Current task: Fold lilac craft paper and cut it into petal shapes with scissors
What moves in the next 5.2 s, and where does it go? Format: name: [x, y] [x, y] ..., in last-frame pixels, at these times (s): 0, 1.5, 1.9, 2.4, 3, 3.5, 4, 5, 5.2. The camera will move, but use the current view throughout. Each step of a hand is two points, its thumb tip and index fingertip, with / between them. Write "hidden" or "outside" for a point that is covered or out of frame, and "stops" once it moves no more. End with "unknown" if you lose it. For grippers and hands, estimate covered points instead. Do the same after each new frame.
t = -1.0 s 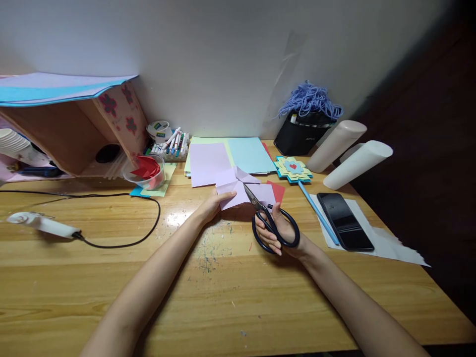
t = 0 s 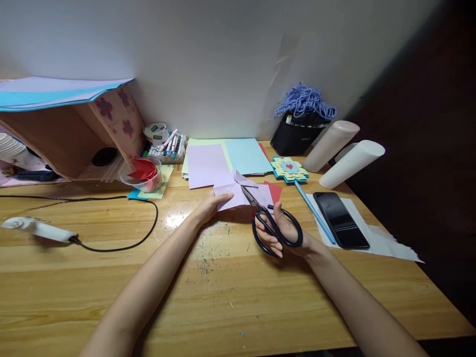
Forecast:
folded lilac paper piece: [234, 189] [242, 205] [245, 195] [209, 177] [215, 180] [221, 190] stops
black-handled scissors: [269, 219] [286, 203] [283, 207] [258, 219] [259, 219] [263, 226] [262, 228] [259, 227] [258, 230]
left hand: [233, 195]/[237, 189] [215, 172]/[220, 180] [257, 203]/[247, 222] [218, 179]/[209, 196] [225, 184]/[217, 202] [225, 193]/[215, 204] [222, 195]/[210, 202] [220, 195]/[211, 204] [222, 198]/[215, 206]
right hand: [278, 202]/[261, 231] [259, 209]/[271, 207] [260, 203]/[264, 205] [249, 232]/[262, 226] [248, 228]/[263, 225] [262, 228]/[255, 236] [266, 230]/[255, 241] [259, 231]/[257, 240] [263, 233]/[256, 244]

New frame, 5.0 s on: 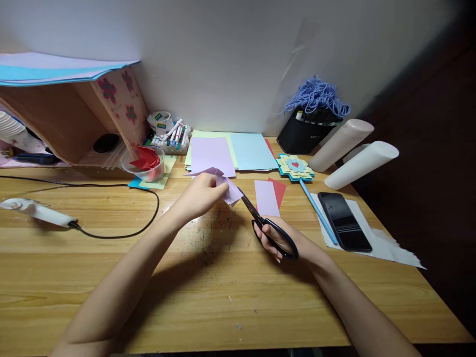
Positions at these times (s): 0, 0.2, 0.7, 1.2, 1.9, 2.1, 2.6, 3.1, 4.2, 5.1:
folded lilac paper piece: [224, 184] [225, 186] [224, 188] [224, 188] [226, 190] [226, 190] [224, 189] [226, 191] [229, 194] [238, 209]
black-handled scissors: [263, 223] [262, 225] [259, 227] [259, 226] [258, 228] [258, 227] [257, 227] [257, 230] [258, 228] [296, 200]
left hand: [225, 187]/[215, 196] [227, 191]/[219, 199] [227, 194]/[220, 202] [225, 195]/[219, 201] [230, 198]/[220, 203] [229, 198]/[218, 203] [229, 197]/[218, 205] [231, 199]/[220, 209] [232, 201]/[227, 211] [230, 202]/[222, 207]
right hand: [264, 226]/[260, 236] [269, 229]/[258, 240] [265, 229]/[254, 240] [259, 228]/[255, 239] [264, 228]/[253, 241] [261, 227]/[253, 240] [260, 230]/[253, 241] [267, 231]/[253, 244] [263, 227]/[252, 240] [276, 200]/[280, 203]

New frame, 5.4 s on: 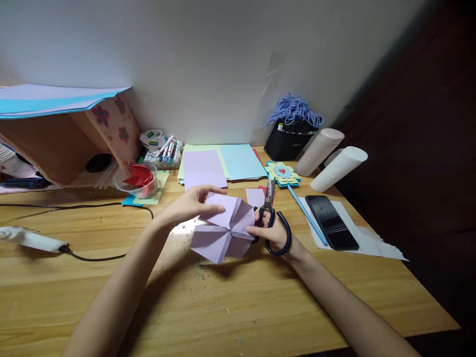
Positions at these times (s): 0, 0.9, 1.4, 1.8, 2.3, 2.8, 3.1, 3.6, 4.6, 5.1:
folded lilac paper piece: [225, 228] [250, 189] [242, 198] [224, 192] [220, 187] [222, 191] [221, 191] [221, 191] [221, 197] [221, 198]
black-handled scissors: [269, 215] [276, 215] [286, 211] [265, 219] [255, 232] stops
left hand: [225, 206]/[226, 196] [250, 214]/[249, 209] [238, 202]/[238, 197] [232, 195]/[227, 184] [223, 190]/[222, 180] [226, 194]/[225, 188] [225, 194]/[225, 187] [227, 195]/[225, 188] [228, 200]/[227, 195] [228, 201]/[227, 194]
right hand: [247, 229]/[258, 220] [256, 213]/[261, 211] [261, 207]/[271, 208] [259, 212]/[251, 224] [270, 218]/[244, 245] [269, 221]/[249, 244] [267, 222]/[250, 243] [267, 223]/[248, 244] [271, 218]/[247, 245] [267, 223]/[248, 244]

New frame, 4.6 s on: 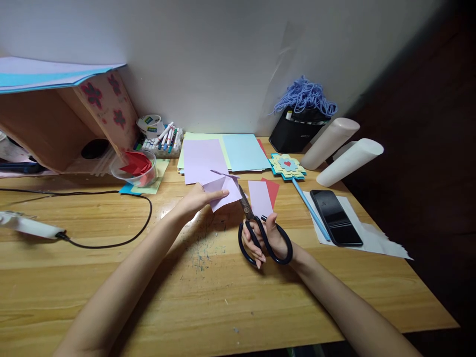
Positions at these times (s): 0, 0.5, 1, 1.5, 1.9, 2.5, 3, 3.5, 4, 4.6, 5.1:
folded lilac paper piece: [222, 188] [222, 189] [223, 191] [223, 191] [224, 192] [224, 193] [224, 194] [223, 194] [226, 184] [233, 247] [256, 189]
black-handled scissors: [257, 224] [257, 225] [256, 223] [256, 222] [257, 222] [256, 223] [257, 223] [257, 223] [257, 225] [275, 207] [294, 202]
left hand: [229, 192]/[228, 187] [229, 193]/[229, 185] [230, 195]/[234, 185] [231, 196]/[236, 186] [231, 197]/[234, 186] [231, 200]/[234, 191] [231, 202]/[233, 193] [230, 201]/[231, 193] [217, 182]/[219, 182] [232, 229]/[228, 232] [242, 194]/[242, 215]
right hand: [274, 212]/[247, 239] [270, 217]/[248, 238] [271, 212]/[247, 236] [270, 211]/[248, 235] [268, 211]/[250, 235] [265, 212]/[249, 235] [271, 209]/[250, 237] [267, 211]/[251, 238] [270, 218]/[249, 242] [253, 217]/[260, 216] [267, 198]/[275, 197]

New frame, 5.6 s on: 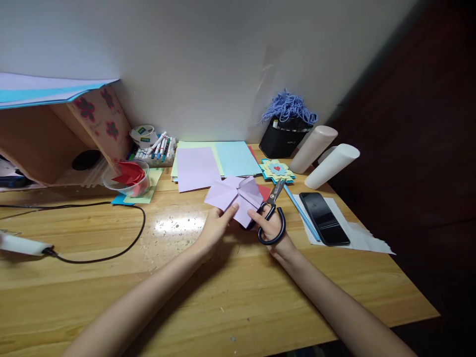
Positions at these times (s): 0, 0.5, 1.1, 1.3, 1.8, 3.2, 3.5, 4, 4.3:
folded lilac paper piece: [236, 197] [200, 181] [205, 185] [208, 187] [212, 197] stops
black-handled scissors: [270, 211] [248, 221] [249, 219] [249, 220] [251, 230] [248, 234] stops
left hand: [237, 205]/[237, 209] [204, 183]/[198, 198] [211, 187]/[202, 202] [215, 191]/[205, 204] [213, 196]/[199, 205] [208, 197]/[198, 207] stops
right hand: [250, 207]/[251, 208] [237, 232]/[252, 228] [236, 229]/[251, 225] [236, 231]/[251, 228] [253, 231]/[246, 243] [248, 239]/[244, 246] [249, 237]/[244, 246] [243, 243]/[243, 247] [238, 246]/[244, 246]

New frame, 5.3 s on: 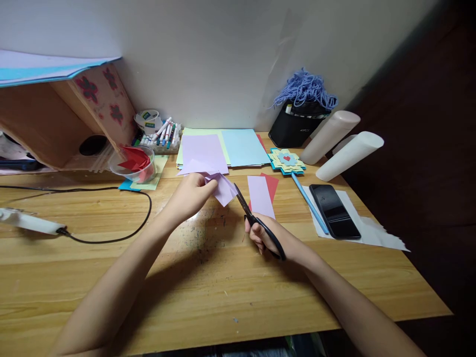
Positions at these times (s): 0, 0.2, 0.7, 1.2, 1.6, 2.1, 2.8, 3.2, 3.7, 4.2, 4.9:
folded lilac paper piece: [219, 185] [219, 187] [217, 189] [216, 189] [215, 188] [215, 186] [213, 182] [212, 183] [220, 175] [211, 177] [211, 178]
left hand: [217, 184]/[203, 192] [217, 186]/[203, 195] [212, 189]/[200, 195] [211, 186]/[200, 194] [212, 186]/[202, 194] [215, 182]/[205, 191] [214, 181]/[203, 188] [211, 185]/[208, 191] [243, 188]/[243, 186] [231, 186]/[230, 194] [230, 186]/[230, 195]
right hand: [252, 225]/[247, 233] [256, 226]/[248, 234] [255, 228]/[247, 238] [256, 230]/[247, 240] [252, 232]/[246, 240] [248, 234]/[247, 240] [253, 227]/[248, 238] [257, 225]/[249, 236] [270, 210]/[249, 231] [262, 220]/[244, 237] [260, 221]/[244, 237]

